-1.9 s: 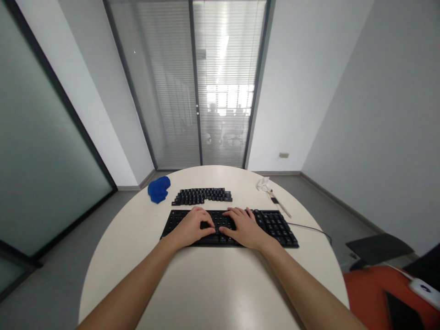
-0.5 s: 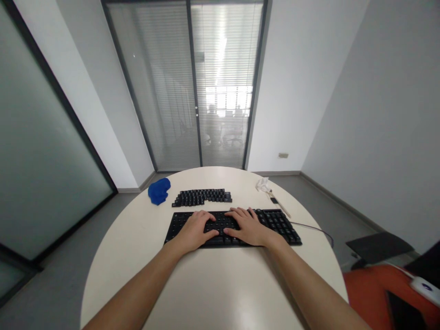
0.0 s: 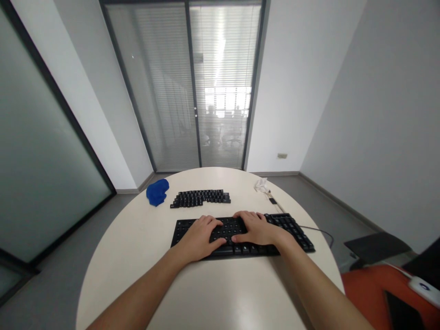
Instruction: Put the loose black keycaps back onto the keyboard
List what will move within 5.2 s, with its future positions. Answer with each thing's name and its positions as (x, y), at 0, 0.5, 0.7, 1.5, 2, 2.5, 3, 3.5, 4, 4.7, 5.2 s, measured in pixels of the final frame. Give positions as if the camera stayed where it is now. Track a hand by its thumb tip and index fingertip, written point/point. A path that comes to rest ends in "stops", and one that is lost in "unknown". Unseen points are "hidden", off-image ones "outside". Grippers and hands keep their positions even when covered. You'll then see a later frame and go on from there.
black keyboard: (240, 236) (254, 238) (251, 234) (247, 228) stops
black keycap: (201, 204) (201, 204) (201, 204) (201, 204) (201, 204) (204, 205) (212, 211) (223, 220) (224, 229) (228, 236) (230, 237)
left hand: (224, 241)/(224, 227) (231, 262)/(234, 231) (231, 256)/(232, 228) (229, 250)/(230, 226) (206, 216)/(206, 209) (208, 219)/(207, 211) (213, 224)/(216, 216) (219, 230)/(225, 227) (223, 233)/(224, 229) (227, 238)/(229, 237) (227, 238)/(231, 241)
right hand: (234, 240)/(233, 220) (247, 238)/(246, 223) (245, 233)/(243, 219) (240, 222)/(241, 213) (234, 220)/(236, 215) (235, 220)/(236, 216) (232, 218)/(233, 215) (223, 221)/(222, 219) (224, 231)/(224, 232) (231, 223)/(229, 224) (231, 223)/(228, 224)

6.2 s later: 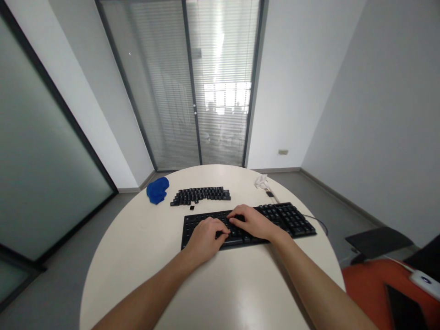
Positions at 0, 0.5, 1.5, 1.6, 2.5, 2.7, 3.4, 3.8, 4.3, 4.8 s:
left hand: (226, 233)/(230, 236) (230, 244)/(231, 239) (231, 240)/(229, 242) (230, 238)/(230, 242) (200, 210)/(200, 198) (201, 211)/(200, 199) (190, 208)/(194, 205) (192, 209)/(195, 209) (193, 208)/(196, 209) (198, 203)/(201, 201)

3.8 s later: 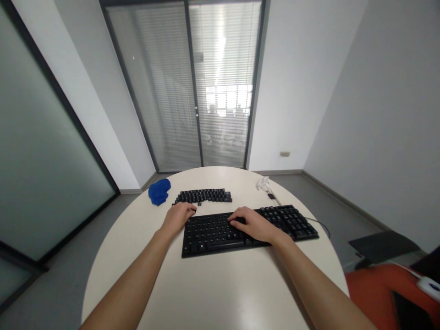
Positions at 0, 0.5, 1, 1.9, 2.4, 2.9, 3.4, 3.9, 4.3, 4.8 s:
black keycap: (194, 211) (194, 210) hidden hidden (194, 209) (195, 209) (208, 216) (197, 213) stops
black keycap: (199, 204) (199, 204) (200, 203) (203, 207) (202, 208) (202, 208) (202, 208) (202, 208) (201, 208) (210, 209)
left hand: (193, 211)/(196, 210) (195, 209)/(197, 210) (199, 204)/(203, 203) (202, 206)/(204, 206) (194, 211)/(196, 209) (196, 208)/(198, 208) (210, 216)/(212, 217) (198, 213)/(201, 216) (194, 214)/(199, 216) (194, 217)/(199, 219)
right hand: (232, 222)/(228, 222) (232, 222)/(228, 222) (232, 222)/(228, 222) (232, 222)/(228, 222) (231, 221)/(228, 222) (231, 221)/(228, 222) (228, 223)/(225, 223) (217, 217)/(214, 218) (204, 209)/(200, 206) (211, 213)/(209, 210)

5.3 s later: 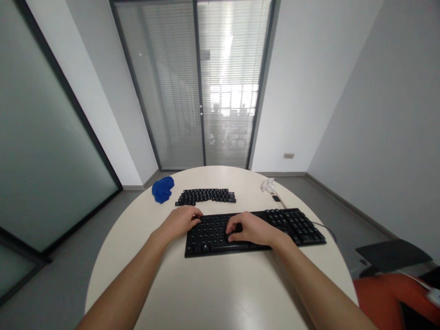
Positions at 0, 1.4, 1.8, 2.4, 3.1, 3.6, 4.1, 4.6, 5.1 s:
black keycap: (200, 218) (215, 229) (214, 230) (213, 224) (220, 229) (220, 230) (220, 232) stops
left hand: (197, 220)/(202, 219) (214, 230)/(221, 234) (213, 233)/(218, 232) (211, 226)/(214, 224) (218, 231)/(221, 229) (219, 232)/(221, 230) (218, 233)/(221, 232) (220, 239)/(218, 240) (220, 236)/(216, 242)
right hand: (230, 240)/(228, 236) (233, 240)/(229, 243) (234, 242)/(229, 246) (228, 241)/(226, 236) (227, 228)/(226, 232) stops

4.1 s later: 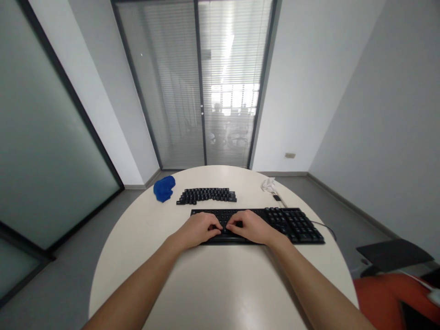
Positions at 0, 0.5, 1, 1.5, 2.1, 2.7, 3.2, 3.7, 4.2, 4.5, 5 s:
black keycap: (195, 203) (195, 203) (195, 203) (195, 203) (195, 203) (197, 203) (197, 204) (197, 204) (216, 226) stops
left hand: (219, 232)/(222, 231) (221, 237)/(219, 239) (221, 235)/(218, 240) (214, 223)/(213, 229) (192, 206)/(200, 200) (194, 207)/(200, 202) (195, 206)/(202, 202) (196, 206)/(200, 206) (214, 228)/(219, 226) (214, 229)/(218, 230) (214, 231)/(216, 229)

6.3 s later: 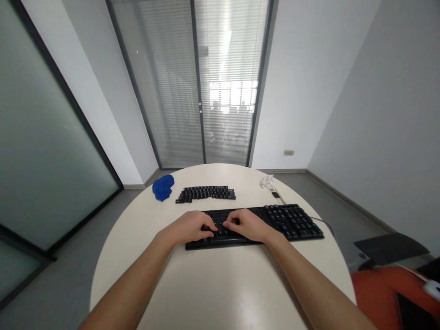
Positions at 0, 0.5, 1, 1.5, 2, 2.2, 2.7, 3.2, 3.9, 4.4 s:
left hand: (212, 235)/(219, 233) (216, 233)/(218, 235) (216, 235)/(218, 236) (213, 234)/(217, 235) (213, 234)/(215, 234) (214, 235)/(215, 238) (218, 238)/(215, 243) (216, 234)/(213, 242) (188, 204)/(194, 197) (191, 204)/(196, 200)
right hand: (224, 224)/(229, 229) (224, 224)/(229, 230) (224, 224)/(229, 229) (224, 224)/(229, 229) (224, 224)/(229, 229) (224, 224)/(229, 229) (223, 223)/(229, 229) (223, 224)/(230, 229) (223, 223)/(229, 230) (226, 244)/(224, 231)

